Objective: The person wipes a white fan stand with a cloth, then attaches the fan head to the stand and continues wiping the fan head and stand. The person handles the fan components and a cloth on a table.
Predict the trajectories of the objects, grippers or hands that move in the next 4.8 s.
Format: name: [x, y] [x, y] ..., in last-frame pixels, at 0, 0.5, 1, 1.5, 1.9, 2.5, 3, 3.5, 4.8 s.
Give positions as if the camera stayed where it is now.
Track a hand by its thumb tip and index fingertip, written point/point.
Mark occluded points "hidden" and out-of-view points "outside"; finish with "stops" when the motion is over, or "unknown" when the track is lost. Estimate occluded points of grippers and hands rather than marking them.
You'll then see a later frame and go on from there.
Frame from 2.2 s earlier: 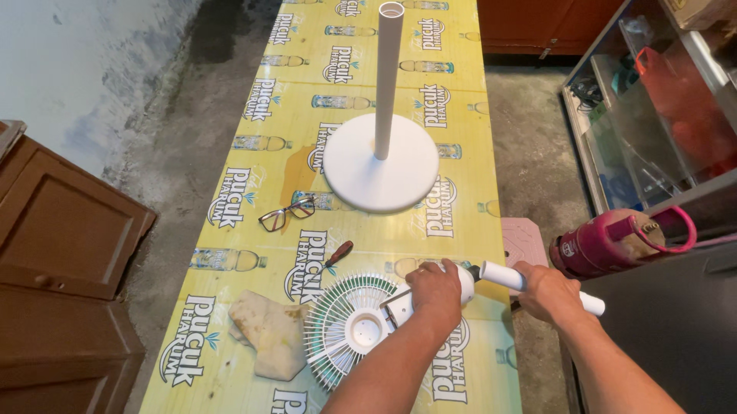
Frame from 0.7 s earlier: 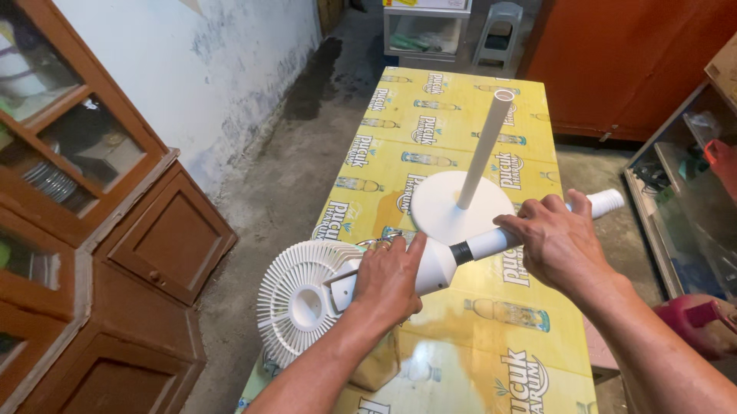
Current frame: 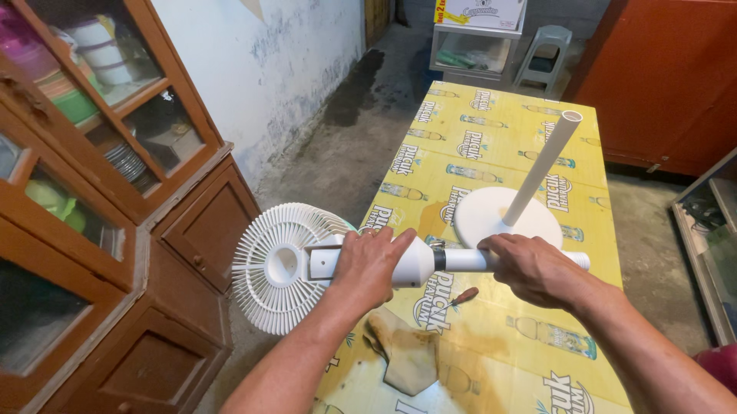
white and teal fan head: [317, 263] [308, 268] [300, 266] [296, 262] [297, 263] [296, 262] [299, 259] [298, 258] [283, 268]
white threaded pole tube: [517, 261] [506, 268] [498, 268] [495, 267] [497, 266] [495, 271] [488, 283] [491, 282] [473, 276]
left hand: [382, 281]/[410, 234] [372, 290]/[400, 240] [365, 287]/[392, 238] [363, 285]/[389, 236] [365, 287]/[391, 237] [365, 288]/[390, 241] [362, 284]/[395, 247] [361, 282]/[392, 246] [346, 299]/[374, 251]
right hand: [498, 275]/[482, 253] [473, 282]/[459, 256] [464, 283]/[445, 255] [454, 281]/[433, 249] [457, 282]/[433, 249] [449, 284]/[433, 255] [443, 291]/[426, 261] [443, 298]/[420, 259] [443, 295]/[420, 256]

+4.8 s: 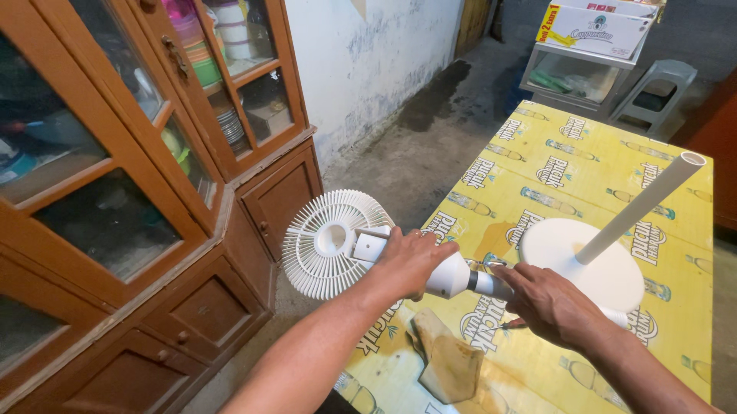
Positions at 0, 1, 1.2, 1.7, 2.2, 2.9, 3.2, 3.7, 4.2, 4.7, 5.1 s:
white and teal fan head: [362, 247] [351, 252] [353, 253] [351, 254] [353, 259] [354, 259] [344, 263] [336, 266] [348, 283] [350, 286] [350, 291]
white threaded pole tube: [550, 301] [533, 298] [536, 297] [534, 300] [537, 308] [535, 312] [523, 295] [514, 272] [533, 259] [534, 257] [535, 251]
left hand: [414, 291]/[451, 252] [404, 294]/[440, 253] [405, 297]/[439, 254] [404, 296]/[440, 256] [406, 301]/[443, 261] [406, 301]/[442, 263] [400, 305]/[433, 255] [395, 305]/[422, 247] [420, 312]/[434, 249] [421, 313]/[432, 252] [423, 315]/[431, 257]
right hand: [513, 312]/[495, 268] [500, 308]/[489, 270] [508, 308]/[493, 272] [508, 311]/[492, 270] [504, 310]/[492, 273] [506, 321]/[487, 284] [521, 301]/[523, 283] [566, 272]/[561, 259] [499, 261]/[503, 256] [499, 253]/[498, 253] [483, 257]/[490, 250]

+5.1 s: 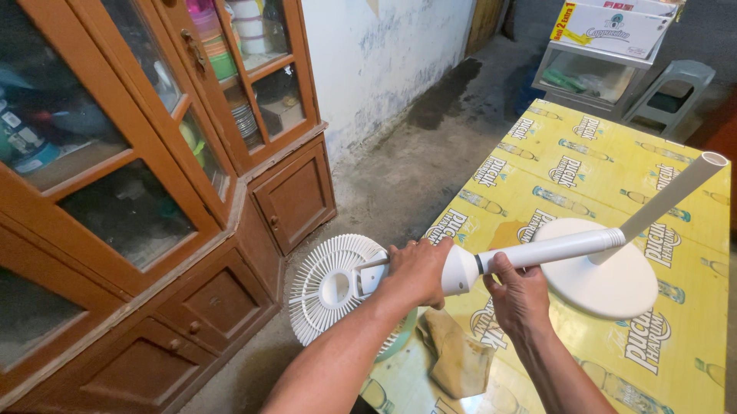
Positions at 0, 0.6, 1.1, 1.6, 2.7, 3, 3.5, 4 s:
white and teal fan head: [364, 283] [362, 283] [362, 285] [363, 286] [373, 299] [375, 302] [381, 311] [387, 318]
left hand: [437, 310]/[446, 252] [435, 309]/[443, 250] [435, 307]/[439, 249] [437, 308]/[439, 248] [446, 315]/[447, 257] [448, 314]/[449, 259] [451, 317]/[451, 254] [455, 323]/[454, 268]
right hand: [498, 254]/[505, 247] [503, 263]/[511, 247] [503, 258]/[508, 243] [495, 252]/[502, 242] [522, 257]/[514, 244] [509, 257]/[517, 247] [504, 256]/[511, 246] [508, 250]/[508, 248]

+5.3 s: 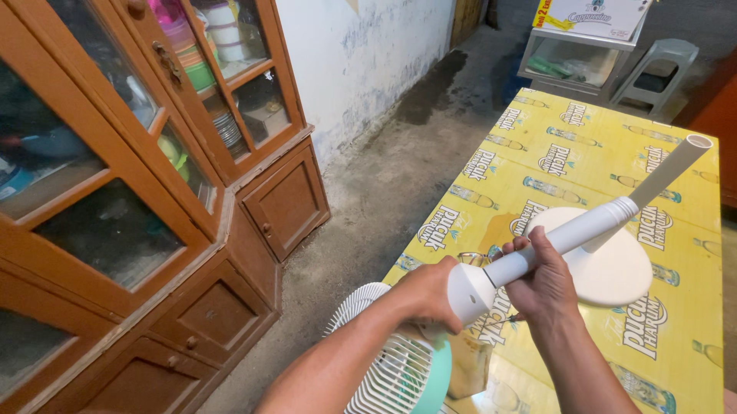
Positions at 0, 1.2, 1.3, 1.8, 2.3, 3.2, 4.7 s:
white and teal fan head: [394, 339] [392, 339] [394, 342] [396, 342] [400, 343] [391, 334] [420, 183]
white threaded pole tube: [562, 239] [564, 227] [566, 229] [569, 235] [573, 236] [567, 239] [471, 308]
left hand: [457, 332]/[456, 274] [456, 331]/[454, 266] [456, 333]/[458, 273] [458, 338]/[455, 271] [459, 337]/[458, 274] [458, 334]/[453, 263] [427, 266]/[406, 243]
right hand: [538, 227]/[533, 233] [540, 212]/[537, 221] [544, 226]/[536, 219] [530, 228]/[543, 234] [532, 236]/[536, 239] [521, 234]/[530, 239] [439, 284]/[461, 261]

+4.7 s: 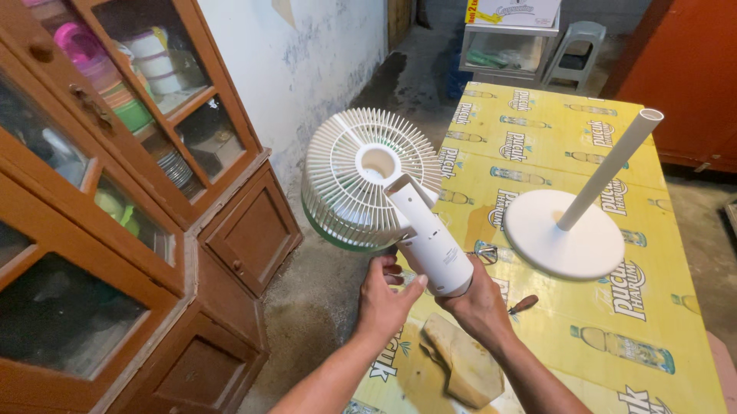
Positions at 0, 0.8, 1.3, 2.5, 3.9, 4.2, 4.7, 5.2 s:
white and teal fan head: [397, 193] [456, 171] [454, 157] [530, 119] [517, 44] [534, 50] [490, 45] [509, 23]
white threaded pole tube: [476, 313] [473, 362] [467, 348] [488, 339] [484, 307] [462, 303] [468, 302] [476, 302]
stained beige cloth: [464, 362] [464, 362] [476, 361] [575, 194] [585, 115] [591, 105] [528, 159] [529, 179]
left hand: [424, 280]/[396, 259] [491, 267]/[459, 228] [486, 262]/[447, 215] [537, 260]/[488, 186] [514, 253]/[515, 223] [505, 245]/[497, 215] [503, 235]/[485, 222] [482, 197]/[497, 183]
right hand: [438, 294]/[454, 265] [444, 301]/[479, 269] [471, 384]/[463, 345] [551, 189]/[526, 170] [542, 118]/[518, 124] [562, 101]/[522, 103] [513, 159]/[507, 154] [502, 177]/[513, 163]

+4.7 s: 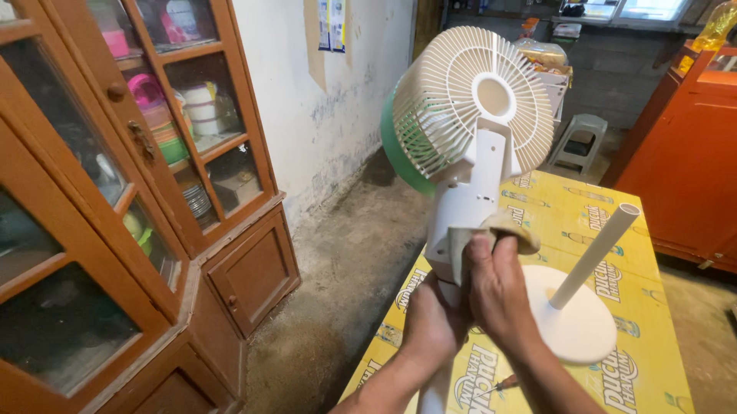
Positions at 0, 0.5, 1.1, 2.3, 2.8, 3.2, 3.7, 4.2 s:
white and teal fan head: [472, 144] [482, 133] [481, 144] [457, 166] [458, 161] [469, 171] [453, 164] [465, 172]
white threaded pole tube: [439, 362] [441, 361] [449, 359] [444, 361] [441, 358] [444, 360] [445, 365] [444, 382]
stained beige cloth: [489, 239] [486, 256] [501, 285] [534, 242] [560, 193] [552, 194] [493, 208] [464, 267]
left hand: [474, 302]/[462, 289] [453, 266]/[469, 255] [486, 332]/[481, 320] [468, 344]/[480, 328] [460, 352]/[470, 332] [463, 357]/[480, 334] [469, 330]/[480, 305] [480, 320]/[483, 297]
right hand: [482, 237]/[482, 231] [470, 251]/[485, 240] [520, 241]/[465, 239] [486, 265]/[495, 235] [519, 232]/[506, 192] [529, 198]/[507, 206] [460, 289]/[483, 243] [441, 314]/[424, 286]

